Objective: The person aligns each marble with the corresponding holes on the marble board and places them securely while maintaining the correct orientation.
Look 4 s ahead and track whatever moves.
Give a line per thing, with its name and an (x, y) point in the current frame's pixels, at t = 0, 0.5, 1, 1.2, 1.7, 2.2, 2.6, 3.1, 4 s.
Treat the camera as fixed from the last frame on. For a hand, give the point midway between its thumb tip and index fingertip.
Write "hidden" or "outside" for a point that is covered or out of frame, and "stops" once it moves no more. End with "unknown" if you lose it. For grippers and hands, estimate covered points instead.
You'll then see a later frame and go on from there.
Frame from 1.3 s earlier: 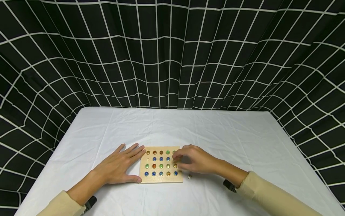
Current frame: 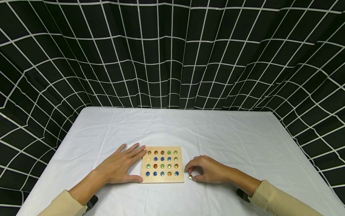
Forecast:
pale amber glass marble: (190, 176) (190, 176) (188, 176) (186, 173) (178, 168) (167, 165) (159, 162) (152, 159) hidden
right hand: (192, 176) (191, 176) (189, 173) (187, 171) (180, 166) (168, 163) (161, 160) (153, 158) unknown

